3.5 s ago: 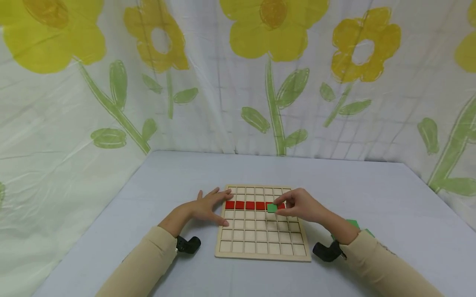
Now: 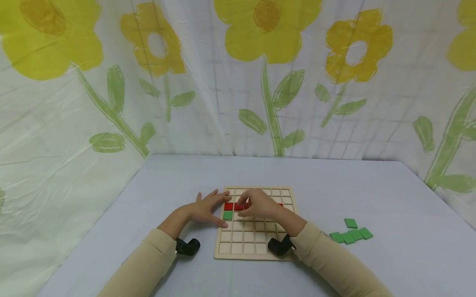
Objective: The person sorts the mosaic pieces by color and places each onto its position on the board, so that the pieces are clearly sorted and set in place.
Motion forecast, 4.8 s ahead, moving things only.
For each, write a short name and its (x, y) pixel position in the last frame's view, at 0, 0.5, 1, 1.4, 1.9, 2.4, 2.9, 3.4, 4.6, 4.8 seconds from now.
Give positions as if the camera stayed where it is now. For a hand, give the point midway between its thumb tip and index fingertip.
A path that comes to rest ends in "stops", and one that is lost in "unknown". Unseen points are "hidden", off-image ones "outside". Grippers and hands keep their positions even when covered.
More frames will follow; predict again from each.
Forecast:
right hand: (235, 211) (250, 208) (266, 209) (285, 209) (307, 212) (330, 216) (343, 219) (358, 222) (364, 235) (365, 235)

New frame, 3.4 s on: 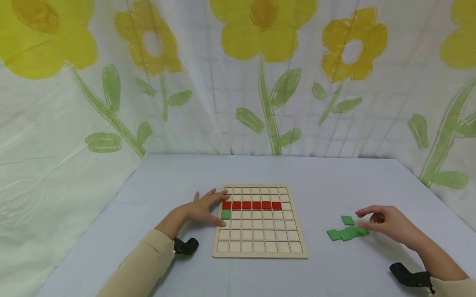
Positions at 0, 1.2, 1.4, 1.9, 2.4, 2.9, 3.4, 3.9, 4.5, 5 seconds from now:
green square mosaic tile: (363, 231) (363, 231) (363, 230) (364, 224) (355, 221) (342, 212) (319, 206) (296, 201) (277, 196) (259, 194)
right hand: (354, 219) (360, 232) (361, 232) (361, 226) (354, 222) (341, 214) (318, 209) (295, 204) (274, 199) (257, 197)

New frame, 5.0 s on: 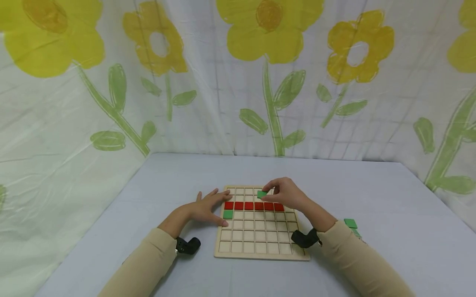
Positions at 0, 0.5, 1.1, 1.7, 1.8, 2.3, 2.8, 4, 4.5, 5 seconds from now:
green square mosaic tile: (262, 195) (249, 197) (239, 203) (237, 210) (238, 211) (238, 213) stops
right hand: (259, 198) (246, 198) (234, 205) (233, 212) (233, 213) (234, 214) (234, 215) (261, 205) (282, 201) (305, 204)

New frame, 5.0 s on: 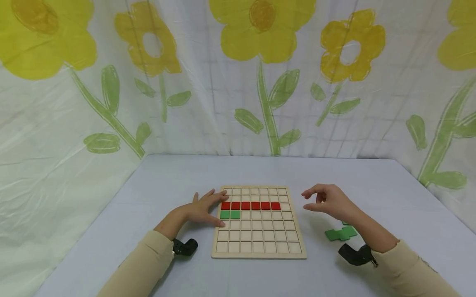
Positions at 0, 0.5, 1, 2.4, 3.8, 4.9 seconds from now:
green square mosaic tile: (346, 223) (346, 223) (346, 223) (346, 221) (349, 220) (324, 201)
right hand: (300, 202) (321, 207) (334, 208) (346, 220) (348, 221) (324, 204)

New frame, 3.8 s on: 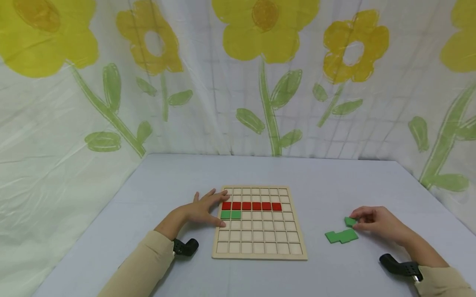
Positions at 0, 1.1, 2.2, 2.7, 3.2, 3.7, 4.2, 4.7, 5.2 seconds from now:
green square mosaic tile: (350, 222) (325, 203) (287, 198) (271, 203) (259, 207) (251, 212) (245, 212) stops
right hand: (349, 222) (325, 205) (286, 200) (269, 205) (257, 210) (249, 214) (241, 214) stops

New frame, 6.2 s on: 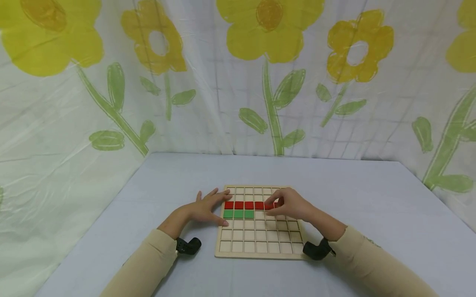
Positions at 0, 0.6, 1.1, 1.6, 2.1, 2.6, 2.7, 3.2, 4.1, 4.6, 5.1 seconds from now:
right hand: (263, 210) (293, 210) (317, 215) (333, 219) (341, 225) (354, 232) (354, 234) (354, 237) (356, 237) (353, 232) (348, 226)

